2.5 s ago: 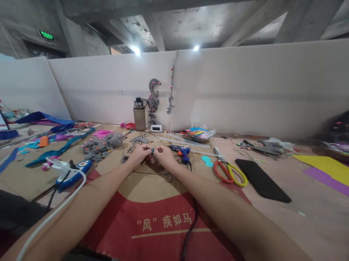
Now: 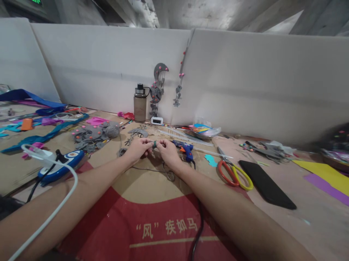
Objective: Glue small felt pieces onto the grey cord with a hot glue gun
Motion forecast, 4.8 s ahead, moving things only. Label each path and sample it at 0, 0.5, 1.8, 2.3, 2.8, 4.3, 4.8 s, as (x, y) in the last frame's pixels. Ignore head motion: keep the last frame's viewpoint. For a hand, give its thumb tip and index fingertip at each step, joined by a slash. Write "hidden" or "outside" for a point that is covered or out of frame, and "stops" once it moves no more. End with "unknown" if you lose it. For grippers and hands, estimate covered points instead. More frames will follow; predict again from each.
blue hot glue gun: (186, 150) (186, 150) (169, 138) (165, 140) (165, 140) (176, 137) (175, 145)
small teal and grey felt star: (154, 145) (149, 139) (148, 137) (148, 137) (149, 137) (147, 136) (152, 138)
left hand: (155, 143)/(153, 145) (149, 138)/(148, 138) (148, 136)/(146, 137) (149, 136)/(147, 137) (149, 137)/(148, 137) (149, 136)/(147, 137) (152, 138)/(151, 138)
right hand: (157, 143)/(157, 145) (157, 142)/(156, 144) (165, 144)/(168, 137) (163, 147)/(164, 139) (164, 147)/(165, 140) (173, 142)/(172, 139) (176, 140)/(181, 145)

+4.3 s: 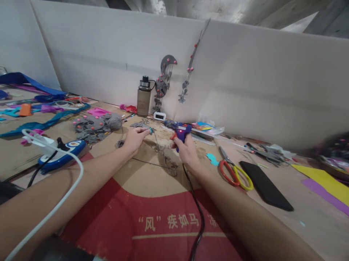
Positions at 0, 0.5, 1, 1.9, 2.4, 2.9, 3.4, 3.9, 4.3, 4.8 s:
blue hot glue gun: (181, 133) (180, 141) (192, 144) stops
small teal and grey felt star: (151, 130) (155, 132) (164, 138) (165, 145) (162, 134) (165, 139) (167, 140) (170, 142) (169, 143) (160, 138)
grey yarn cord: (167, 162) (166, 162) (170, 165) (172, 167) stops
left hand: (152, 130)/(150, 132) (156, 132)/(154, 133) (165, 141)/(162, 140) (167, 142)/(164, 140) (163, 134)/(157, 134) (166, 140)/(165, 135) (170, 144)/(169, 140) (173, 146)/(171, 146) (170, 145)/(169, 148) (164, 141)/(162, 142)
right hand: (177, 138)/(176, 135) (179, 136)/(184, 141) (166, 142)/(167, 141) (168, 141)/(164, 138) (164, 142)/(167, 139) (172, 136)/(170, 142) (172, 136)/(171, 147) (170, 136)/(171, 148) (169, 137)/(170, 149) (168, 142)/(168, 139)

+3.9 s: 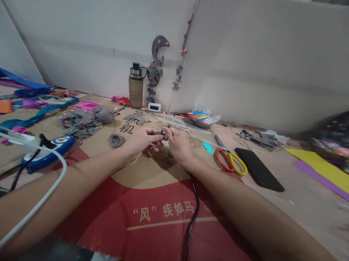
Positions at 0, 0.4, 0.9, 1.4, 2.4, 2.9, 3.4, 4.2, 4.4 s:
small teal and grey felt star: (163, 133) (162, 134) (153, 129) (156, 129) (159, 132) (156, 131) (162, 130) (159, 134) (158, 134)
left hand: (166, 137)/(164, 137) (163, 136)/(162, 139) (157, 132)/(155, 134) (160, 130)/(158, 132) (163, 133)/(162, 136) (159, 131)/(159, 133) (162, 134)/(164, 132) (160, 136)/(158, 138) (159, 135)/(157, 136)
right hand: (163, 127)/(165, 139) (161, 128)/(164, 140) (161, 134)/(161, 131) (164, 128)/(162, 134) (161, 129)/(162, 140) (161, 130)/(162, 128) (165, 129)/(167, 131) (161, 134)/(163, 135) (162, 135)/(161, 133)

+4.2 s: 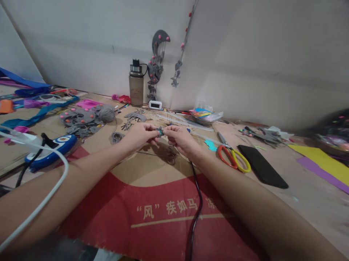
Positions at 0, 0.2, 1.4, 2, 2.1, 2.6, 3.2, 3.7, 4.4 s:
left hand: (162, 133)/(160, 136) (161, 132)/(158, 134) (160, 132)/(155, 131) (163, 132)/(161, 128) (163, 131)/(160, 128) (164, 131)/(164, 128) (168, 134)/(168, 131) (161, 128)/(159, 129) (165, 128)/(162, 127)
right hand: (163, 131)/(165, 133) (163, 133)/(163, 130) (165, 129)/(165, 130) (164, 130)/(163, 129) (164, 130)/(164, 129) (166, 126)/(164, 132) (166, 122)/(167, 134) (163, 129)/(166, 126) (165, 126)/(166, 131)

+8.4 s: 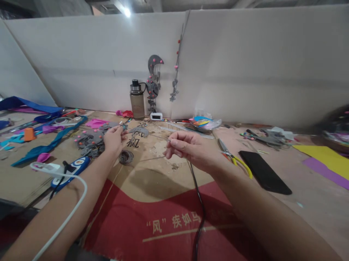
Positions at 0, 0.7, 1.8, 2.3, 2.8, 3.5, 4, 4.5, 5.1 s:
blue hot glue gun: (185, 145) (185, 145) (178, 128) (170, 132) stops
small teal and grey felt star: (124, 127) (126, 125) (144, 131) stops
grey yarn cord: (148, 145) (141, 199) (143, 200) stops
left hand: (124, 127)/(123, 127) (125, 125)/(124, 125) (143, 129)/(142, 129) (144, 132)/(142, 132) stops
right hand: (171, 141)/(170, 147) (169, 178)/(177, 183) (176, 138)/(177, 135) (167, 145)/(167, 138) stops

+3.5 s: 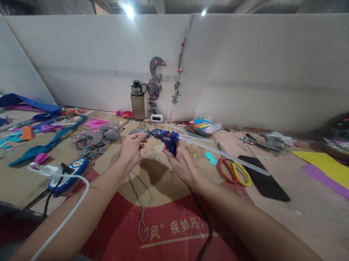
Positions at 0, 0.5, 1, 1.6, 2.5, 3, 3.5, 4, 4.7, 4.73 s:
blue hot glue gun: (169, 139) (169, 139) (170, 139) (171, 139) (185, 150) stops
small teal and grey felt star: (148, 134) (147, 135) (148, 134) (146, 134) (153, 136) (151, 134) (152, 137) (156, 139) (155, 142) (155, 142)
grey yarn cord: (143, 206) (143, 206) (143, 206) (143, 207) (144, 206) (147, 200) (147, 199) (148, 198) (156, 195) (156, 195)
left hand: (148, 134)/(146, 135) (148, 134)/(146, 135) (147, 134)/(146, 135) (146, 133)/(145, 134) (150, 137)/(151, 136) (148, 133)/(149, 134) (150, 136)/(150, 139) (154, 136)/(155, 140) (152, 144)/(153, 145) (152, 144)/(153, 145)
right hand: (167, 148)/(165, 143) (166, 149)/(165, 143) (167, 150)/(166, 144) (166, 149)/(166, 144) (153, 140)/(159, 133) (154, 135)/(155, 137) (155, 135)/(158, 140) (159, 136)/(159, 140) (157, 137)/(156, 143) (157, 137)/(156, 141)

